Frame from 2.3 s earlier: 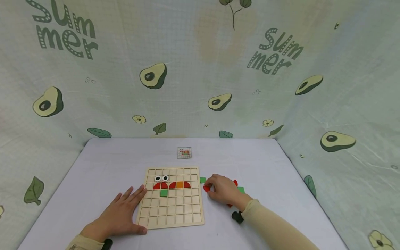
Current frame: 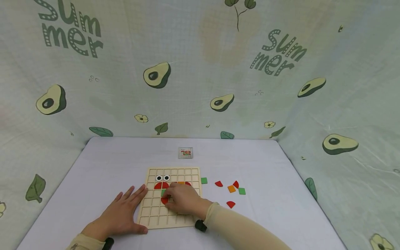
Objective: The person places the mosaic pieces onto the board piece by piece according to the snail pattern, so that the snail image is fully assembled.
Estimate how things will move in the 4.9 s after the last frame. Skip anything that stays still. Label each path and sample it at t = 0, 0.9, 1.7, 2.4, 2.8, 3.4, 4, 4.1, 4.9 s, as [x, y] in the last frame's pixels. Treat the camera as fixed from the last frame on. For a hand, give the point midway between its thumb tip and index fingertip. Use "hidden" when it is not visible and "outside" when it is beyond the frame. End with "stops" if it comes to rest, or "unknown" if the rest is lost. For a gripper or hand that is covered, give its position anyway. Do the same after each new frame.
right hand: [164, 205] [197, 190] [221, 185] [219, 188] [220, 188] [219, 187] [218, 186] [218, 186] [212, 186]

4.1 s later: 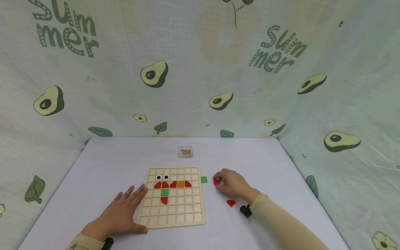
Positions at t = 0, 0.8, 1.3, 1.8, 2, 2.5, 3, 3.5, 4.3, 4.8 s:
red quarter-circle tile: [217, 181] [212, 182] [191, 184] [175, 191] stops
right hand: [217, 185] [212, 185] [191, 188] [173, 194] [172, 194] [171, 194] [172, 194] [173, 193] [214, 185] [233, 189]

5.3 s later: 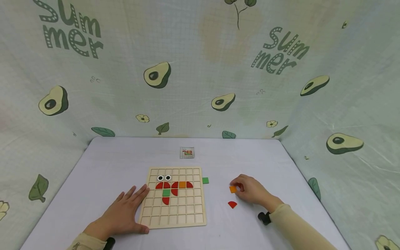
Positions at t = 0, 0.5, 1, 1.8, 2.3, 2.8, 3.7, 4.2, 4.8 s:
orange square tile: [233, 189] [231, 189] [229, 188] [202, 185] [187, 190] [184, 192] stops
right hand: [236, 192] [234, 192] [231, 191] [203, 188] [188, 193] [184, 194] [184, 194] [206, 187] [234, 186]

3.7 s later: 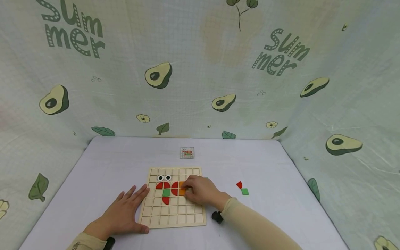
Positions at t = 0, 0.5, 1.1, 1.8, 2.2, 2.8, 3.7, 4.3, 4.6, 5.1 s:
red quarter-circle tile: [239, 185] [239, 185] [239, 185] [239, 185] [239, 185] [238, 183] [216, 183] [197, 187] [194, 189] [192, 191]
right hand: [184, 194] [207, 187] [234, 186] [241, 189] [239, 189] [238, 189] [217, 188] [197, 192] [194, 194] [191, 195]

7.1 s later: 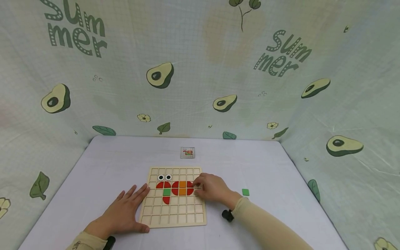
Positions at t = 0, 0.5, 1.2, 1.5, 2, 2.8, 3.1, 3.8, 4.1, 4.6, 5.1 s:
green square tile: [206, 181] [206, 181] [206, 181] [206, 181] [206, 181] [208, 182] [207, 184] [190, 190] [182, 197] [178, 197] [176, 200]
right hand: [195, 192] [204, 190] [214, 183] [209, 182] [207, 184] [209, 184] [208, 186] [191, 193] [182, 200] [179, 201] [176, 203]

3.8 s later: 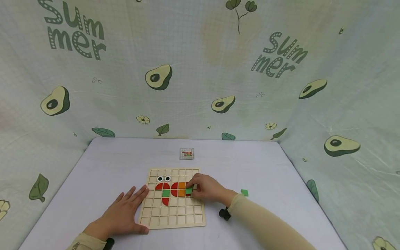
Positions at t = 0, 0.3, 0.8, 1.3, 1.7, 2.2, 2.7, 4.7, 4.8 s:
green square tile: [189, 191] [181, 198] [177, 198] [175, 201] stops
right hand: [190, 194] [181, 200] [178, 201] [175, 204] [174, 205] [174, 205] [175, 204] [247, 196] [247, 196]

